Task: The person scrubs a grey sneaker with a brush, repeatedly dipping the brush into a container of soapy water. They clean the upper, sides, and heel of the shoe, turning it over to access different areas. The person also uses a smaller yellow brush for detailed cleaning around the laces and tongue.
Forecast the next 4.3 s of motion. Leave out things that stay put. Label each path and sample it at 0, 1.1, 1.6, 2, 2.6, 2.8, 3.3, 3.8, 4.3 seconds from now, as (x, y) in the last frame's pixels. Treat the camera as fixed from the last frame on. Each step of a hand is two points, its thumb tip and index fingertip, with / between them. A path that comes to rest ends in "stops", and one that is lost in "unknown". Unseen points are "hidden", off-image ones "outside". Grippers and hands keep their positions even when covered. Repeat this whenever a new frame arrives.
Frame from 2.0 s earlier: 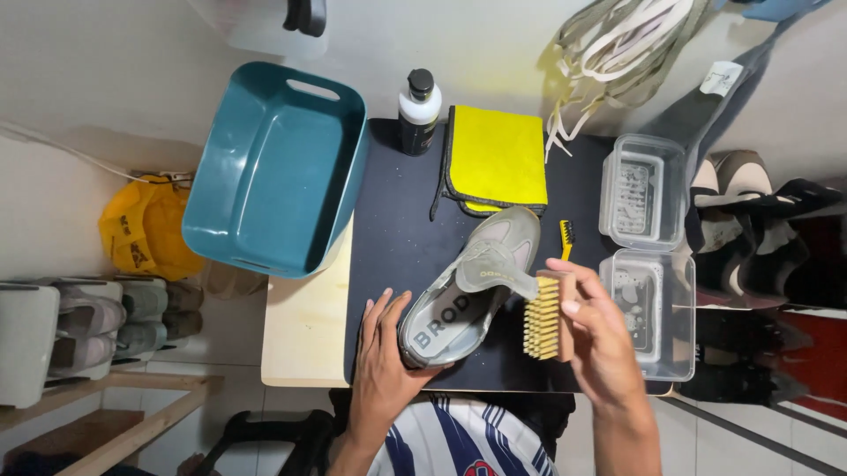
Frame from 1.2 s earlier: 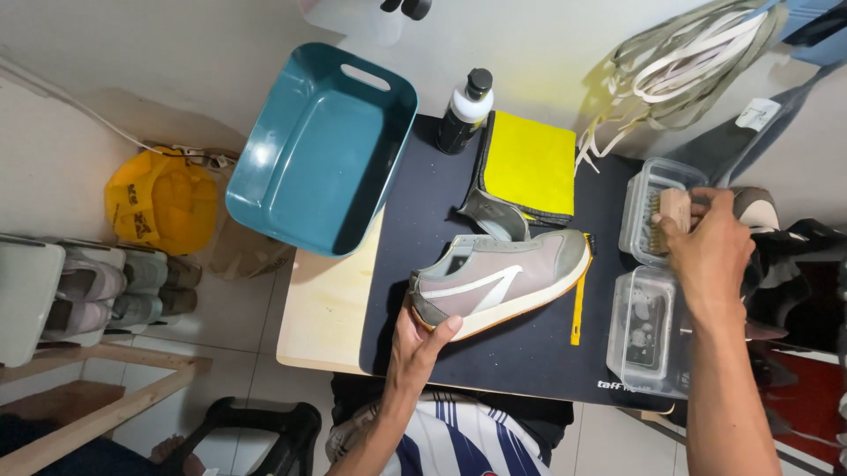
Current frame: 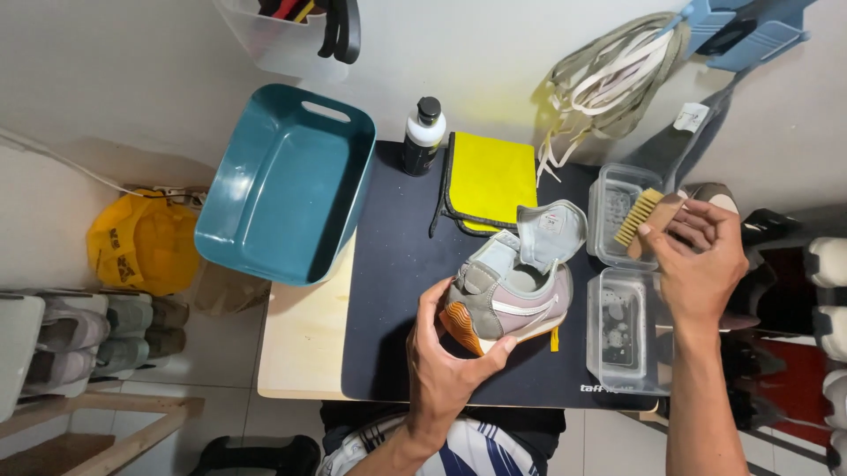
grey sneaker with white stripe: (513, 294) (521, 286) (517, 282) (528, 274) (522, 280) (508, 292) (513, 286) (497, 292) (487, 278)
wooden scrub brush with yellow bristles: (648, 222) (650, 218) (652, 235) (520, 309) (524, 307) (574, 279) (536, 294) (567, 283) (477, 325)
left hand: (511, 341)/(455, 284) (531, 351)/(465, 272) (522, 347)/(457, 270) (536, 347)/(475, 279) (533, 349)/(466, 292) (521, 343)/(452, 297) (532, 361)/(463, 304) (496, 343)/(430, 299) (476, 337)/(426, 300)
right hand: (642, 225)/(687, 207) (645, 220)/(699, 198) (649, 249)/(690, 209) (524, 321)/(528, 294) (537, 341)/(542, 305) (570, 284)/(582, 254) (541, 314)/(550, 285) (575, 304)/(594, 271) (507, 342)/(475, 316)

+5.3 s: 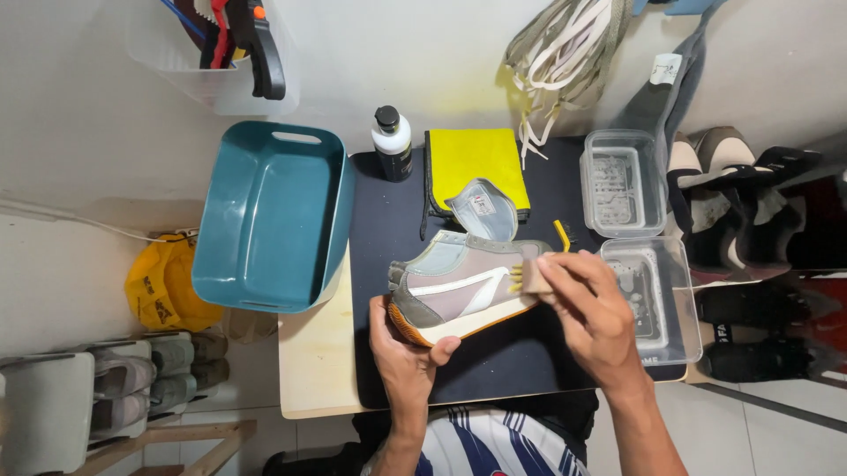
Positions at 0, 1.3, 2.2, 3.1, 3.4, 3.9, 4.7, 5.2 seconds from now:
grey sneaker with white stripe: (470, 283) (458, 285) (442, 303) (454, 293) (444, 294) (454, 312) (447, 301) (442, 300)
wooden scrub brush with yellow bristles: (532, 278) (487, 308) (575, 289) (503, 320) (495, 319) (521, 282) (466, 303) (461, 302)
left hand: (458, 338)/(408, 302) (449, 341)/(401, 287) (413, 367)/(376, 319) (455, 303)/(451, 307) (417, 303)/(407, 335) (448, 337)/(453, 332) (409, 279)/(466, 287) (404, 269)/(452, 274)
right hand: (548, 290)/(543, 262) (509, 325)/(498, 297) (597, 280)/(599, 251) (505, 320)/(509, 282) (499, 317)/(501, 280) (526, 278)/(535, 241) (454, 319)/(446, 290) (452, 304)/(451, 281)

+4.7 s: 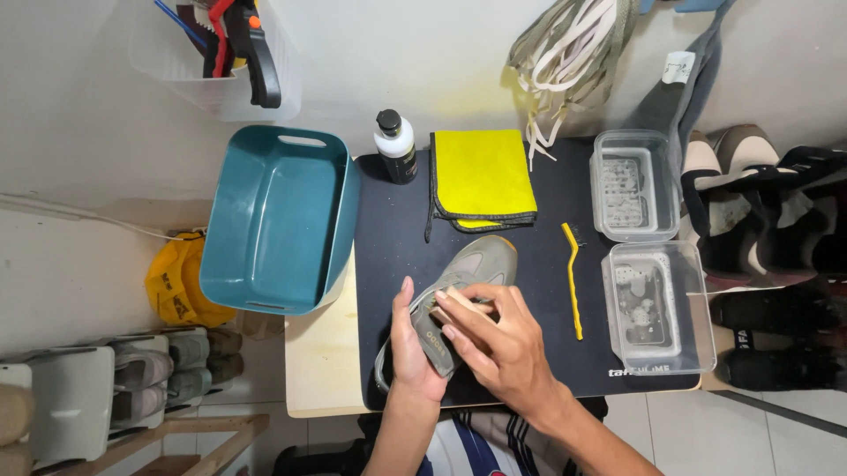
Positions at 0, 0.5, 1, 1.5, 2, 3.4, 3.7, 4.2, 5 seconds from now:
grey sneaker with white stripe: (447, 304) (441, 303) (440, 301) (449, 305) (460, 352) (443, 323) (442, 313) (431, 300) (441, 303)
wooden scrub brush with yellow bristles: (463, 308) (459, 306) (478, 291) (529, 242) (531, 265) (487, 297) (471, 301) (453, 333) (466, 333)
left hand: (409, 282)/(466, 290) (403, 271)/(452, 277) (397, 271)/(461, 267) (405, 283)/(461, 274) (515, 391)/(531, 404) (480, 377)/(473, 344) (388, 337)/(468, 290) (360, 306)/(448, 298) (365, 287)/(437, 287)
right hand: (451, 324)/(442, 295) (450, 308)/(450, 284) (473, 293)/(485, 272) (524, 232)/(530, 210) (508, 271)/(507, 248) (482, 296)/(494, 280) (465, 313)/(476, 300) (441, 339)/(445, 321) (459, 325)/(463, 310)

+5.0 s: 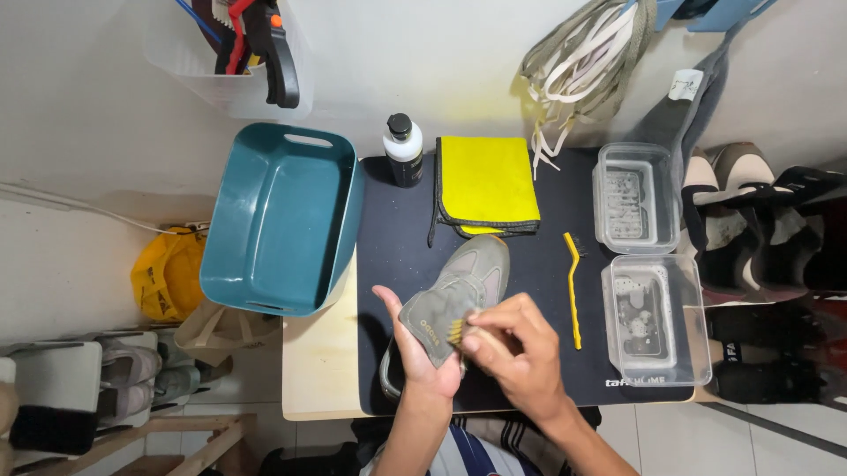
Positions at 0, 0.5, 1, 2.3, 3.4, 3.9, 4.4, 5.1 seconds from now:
grey sneaker with white stripe: (450, 307) (450, 307) (449, 309) (470, 325) (470, 320) (508, 320) (486, 329) (481, 332)
wooden scrub brush with yellow bristles: (478, 338) (469, 347) (493, 264) (527, 267) (570, 336) (600, 339) (555, 369) (612, 330)
left hand: (374, 289)/(447, 291) (376, 294)/(446, 298) (383, 277)/(463, 255) (419, 299)/(496, 276) (494, 358)/(491, 318) (547, 364)/(531, 327) (467, 320)/(431, 337) (450, 329)/(436, 333)
right hand: (471, 330)/(475, 316) (462, 342)/(466, 325) (477, 255)/(490, 241) (508, 261)/(518, 245) (589, 310)/(578, 289) (616, 303)/(598, 290) (554, 329)/(534, 319) (627, 292)/(593, 274)

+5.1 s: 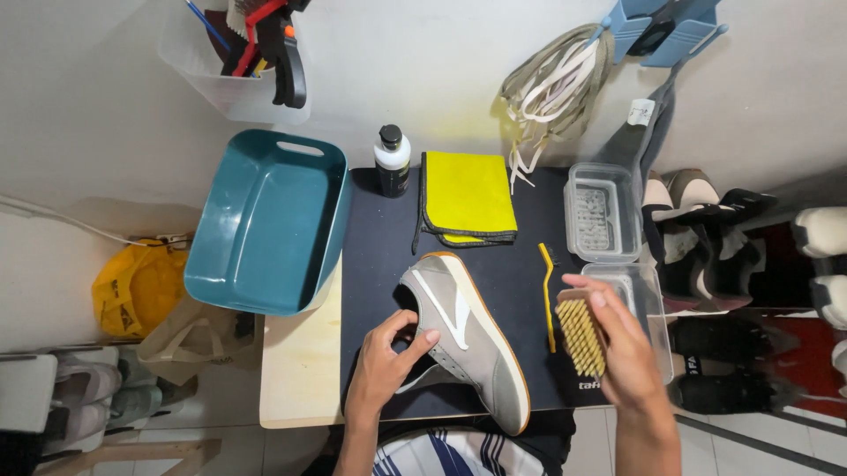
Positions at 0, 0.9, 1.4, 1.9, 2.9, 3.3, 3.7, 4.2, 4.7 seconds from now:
grey sneaker with white stripe: (463, 336) (465, 339) (470, 336) (472, 322) (468, 323) (464, 314) (465, 316) (455, 315) (462, 319)
wooden scrub brush with yellow bristles: (584, 332) (600, 212) (629, 206) (625, 207) (479, 277) (457, 326) (490, 244) (473, 277) (495, 280)
left hand: (434, 332)/(420, 338) (432, 339)/(425, 343) (430, 325)/(428, 338) (442, 283)/(432, 303) (480, 259)/(476, 274) (472, 251)/(445, 267) (470, 251)/(464, 271) (470, 248)/(470, 266) (475, 256)/(486, 261)
right hand: (596, 295)/(566, 280) (591, 210)/(606, 184) (631, 199)/(649, 169) (634, 202)/(655, 173) (499, 277)/(474, 257) (447, 345)/(447, 330) (472, 265)/(477, 252) (454, 299)/(460, 286) (476, 291)/(482, 280)

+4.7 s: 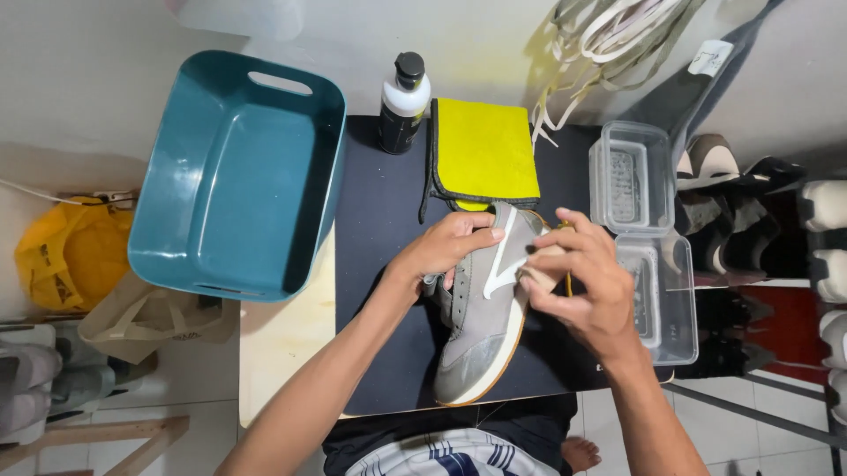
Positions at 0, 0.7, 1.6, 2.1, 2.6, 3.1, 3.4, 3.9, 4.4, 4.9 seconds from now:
grey sneaker with white stripe: (486, 307) (487, 314) (490, 317) (481, 298) (481, 284) (485, 292) (483, 297) (493, 313) (488, 302) (488, 303)
wooden scrub brush with yellow bristles: (544, 267) (534, 252) (547, 268) (559, 294) (465, 366) (492, 377) (521, 314) (506, 345) (551, 311) (523, 300)
left hand: (505, 234)/(514, 239) (505, 231)/(507, 244) (483, 410)/(449, 353) (466, 369)/(423, 324) (477, 357)/(415, 318) (491, 363)/(416, 323) (495, 373)/(425, 325) (507, 380)/(432, 335) (495, 370)/(428, 326) (495, 369)/(430, 328)
right hand: (519, 280)/(527, 267) (514, 251)/(523, 238) (538, 267)/(554, 254) (551, 296)/(571, 285) (446, 404)/(464, 393) (470, 391)/(488, 379) (496, 334)/(512, 320) (475, 369)/(493, 358) (515, 329)/(538, 321) (490, 320)/(513, 308)

